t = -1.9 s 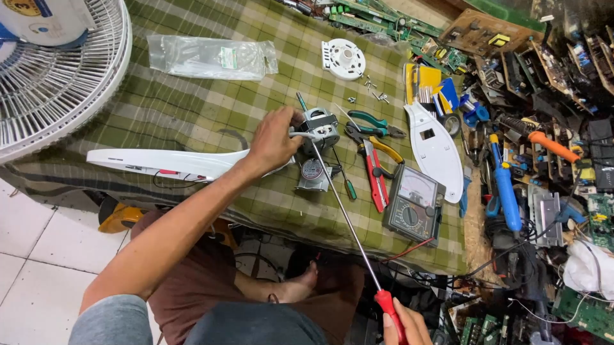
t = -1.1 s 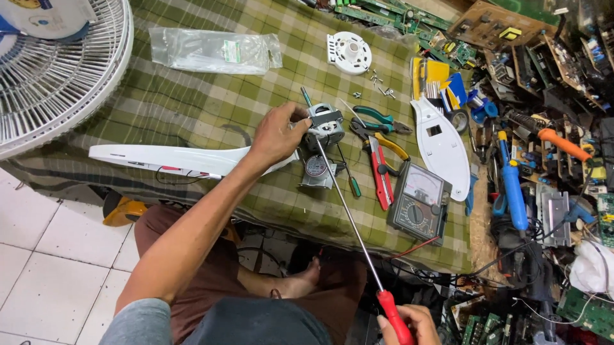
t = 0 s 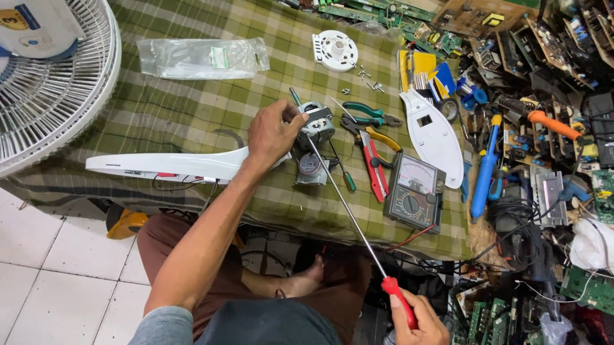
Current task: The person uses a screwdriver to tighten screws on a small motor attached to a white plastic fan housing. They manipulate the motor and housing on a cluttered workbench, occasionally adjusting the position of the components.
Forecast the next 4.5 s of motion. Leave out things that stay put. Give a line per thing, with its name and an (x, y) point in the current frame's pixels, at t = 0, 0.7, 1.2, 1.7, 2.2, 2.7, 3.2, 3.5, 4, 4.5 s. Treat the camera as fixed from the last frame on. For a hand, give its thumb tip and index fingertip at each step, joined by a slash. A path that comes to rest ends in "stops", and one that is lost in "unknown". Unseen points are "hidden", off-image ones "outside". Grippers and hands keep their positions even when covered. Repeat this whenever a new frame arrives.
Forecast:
right hand: (394, 297)/(394, 292) (393, 296)/(389, 285) (384, 295)/(393, 296) (378, 302)/(391, 292) (391, 295)/(393, 293) (376, 300)/(391, 301) (392, 295)/(388, 288) (392, 295)/(389, 288) (383, 296)/(393, 294) (380, 303)/(389, 290)

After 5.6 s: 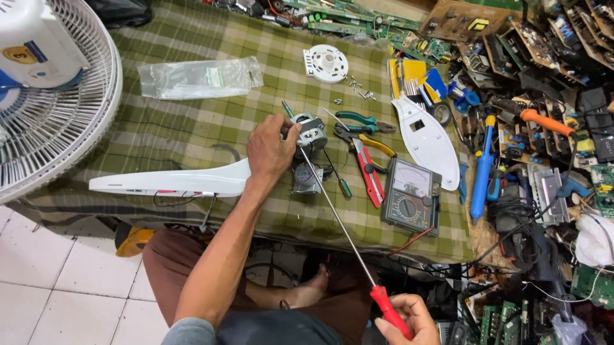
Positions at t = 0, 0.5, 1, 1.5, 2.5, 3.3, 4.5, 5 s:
long red-handled screwdriver: (362, 261) (365, 257) (364, 259) (359, 258) (361, 256) hidden hidden (392, 267)
left hand: (297, 125)/(288, 133) (297, 125)/(287, 133) (295, 126)/(287, 133) (295, 129)/(286, 137) (323, 104)/(318, 111) (317, 105)/(303, 122) (317, 109)/(304, 125) (322, 109)/(304, 126)
right hand: (378, 319)/(390, 305) (387, 310)/(394, 296) (393, 309)/(390, 293) (389, 311)/(384, 293) (387, 315)/(390, 295) unknown

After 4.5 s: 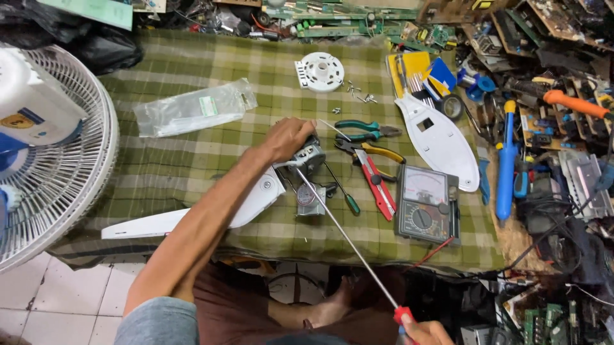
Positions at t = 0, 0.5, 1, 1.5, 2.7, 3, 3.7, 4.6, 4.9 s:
long red-handled screwdriver: hidden (408, 286) (397, 266) (394, 265) (450, 239) (502, 209) (491, 206) stops
long curved white plastic fan housing: (187, 218) (187, 222) (188, 222) (187, 221) (235, 213) (225, 219) (189, 232) (181, 255) (181, 255)
left hand: (314, 126)/(302, 144) (318, 127)/(303, 146) (315, 127)/(303, 147) (316, 127)/(301, 146) (316, 126)/(309, 147) (309, 131)/(305, 127) (283, 181)/(275, 157) (287, 127)/(282, 137) (286, 128)/(285, 129)

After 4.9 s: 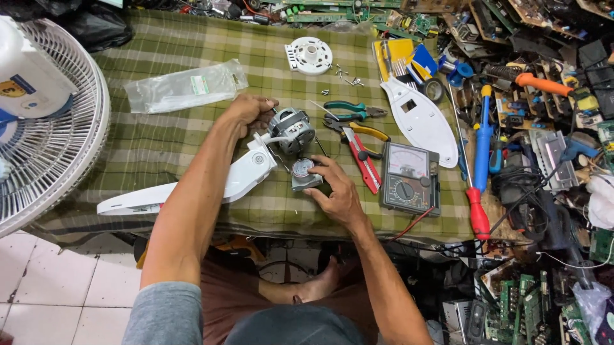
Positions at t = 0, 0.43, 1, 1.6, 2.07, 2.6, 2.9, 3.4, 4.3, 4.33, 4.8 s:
small round motor on metal plate: (305, 172) (305, 174) (323, 167) (320, 172) (298, 179) (303, 182) (305, 181) (305, 179) (311, 177) stops
left hand: (274, 103)/(273, 105) (278, 101)/(272, 108) (278, 100)/(274, 106) (313, 185)/(306, 163) (298, 196)/(289, 176) (291, 193)/(290, 169) (293, 193)/(292, 168) (298, 191)/(290, 167) (310, 193)/(303, 174) stops
right hand: (304, 188)/(307, 170) (306, 187)/(308, 169) (332, 173)/(334, 162) (320, 179)/(327, 170) (322, 176)/(321, 155) (329, 165)/(329, 149) (335, 165)/(327, 147) (334, 164)/(326, 149) (363, 84)/(367, 82) (361, 85)/(366, 85) (366, 88)/(367, 86)

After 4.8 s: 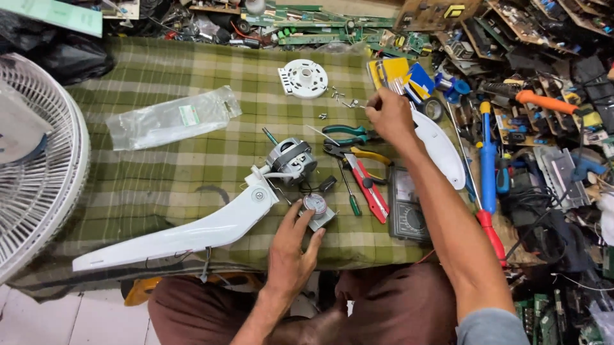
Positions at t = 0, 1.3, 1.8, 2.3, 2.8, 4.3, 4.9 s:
metal fan motor with shaft: (293, 160) (283, 156) (283, 157) (286, 156) (282, 155) (200, 136) (210, 161)
long curved white plastic fan housing: (190, 237) (174, 227) (172, 231) (170, 230) (165, 232) (297, 226) (316, 165)
small round motor on metal plate: (317, 209) (307, 190) (312, 191) (317, 184) hidden (229, 170) (240, 172)
left hand: (321, 231)/(311, 209) (290, 176)/(267, 142) (288, 173)/(269, 143) (289, 174)/(268, 142) (286, 174)/(270, 150) (200, 158)/(229, 143) (216, 179)/(236, 158)
right hand: (367, 110)/(368, 108) (328, 200)/(327, 198) (334, 197)/(334, 195) (342, 182)/(340, 183) (288, 197)/(288, 198) (358, 203)/(344, 199) (352, 120)/(341, 123)

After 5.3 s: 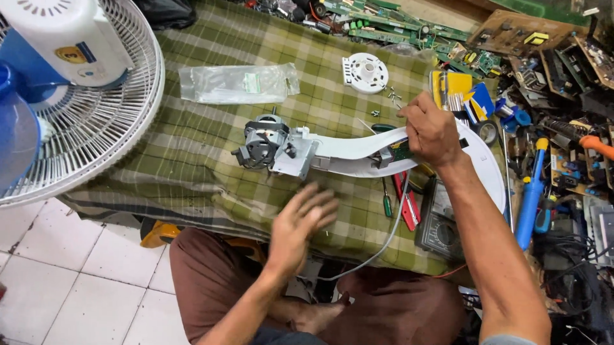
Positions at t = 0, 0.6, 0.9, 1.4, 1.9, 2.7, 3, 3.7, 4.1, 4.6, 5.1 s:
metal fan motor with shaft: (265, 140) (280, 159) (285, 161) (286, 159) (287, 159) (286, 160) (286, 158) (290, 154) (294, 158) stops
long curved white plastic fan housing: (365, 156) (369, 151) (372, 152) (379, 150) (378, 149) (378, 149) (378, 149) (371, 150) (398, 157) (397, 151) (402, 152)
left hand: (313, 203)/(308, 188) (290, 173)/(274, 138) (301, 178)/(281, 142) (297, 167)/(289, 142) (294, 172)/(295, 147) (292, 173)/(295, 146) (293, 172)/(294, 146) (304, 165)/(299, 148) (305, 167)/(300, 152) (302, 159)/(301, 148) (307, 163)/(302, 145)
right hand: (408, 115)/(401, 116) (412, 96)/(404, 101) (413, 104)/(404, 107) (309, 165)/(306, 164) (303, 168)/(301, 171) (307, 166)/(304, 169) (303, 157)/(309, 160) (358, 171)/(359, 140) (360, 181)/(362, 169) (358, 180)/(361, 164) (358, 181)/(363, 161)

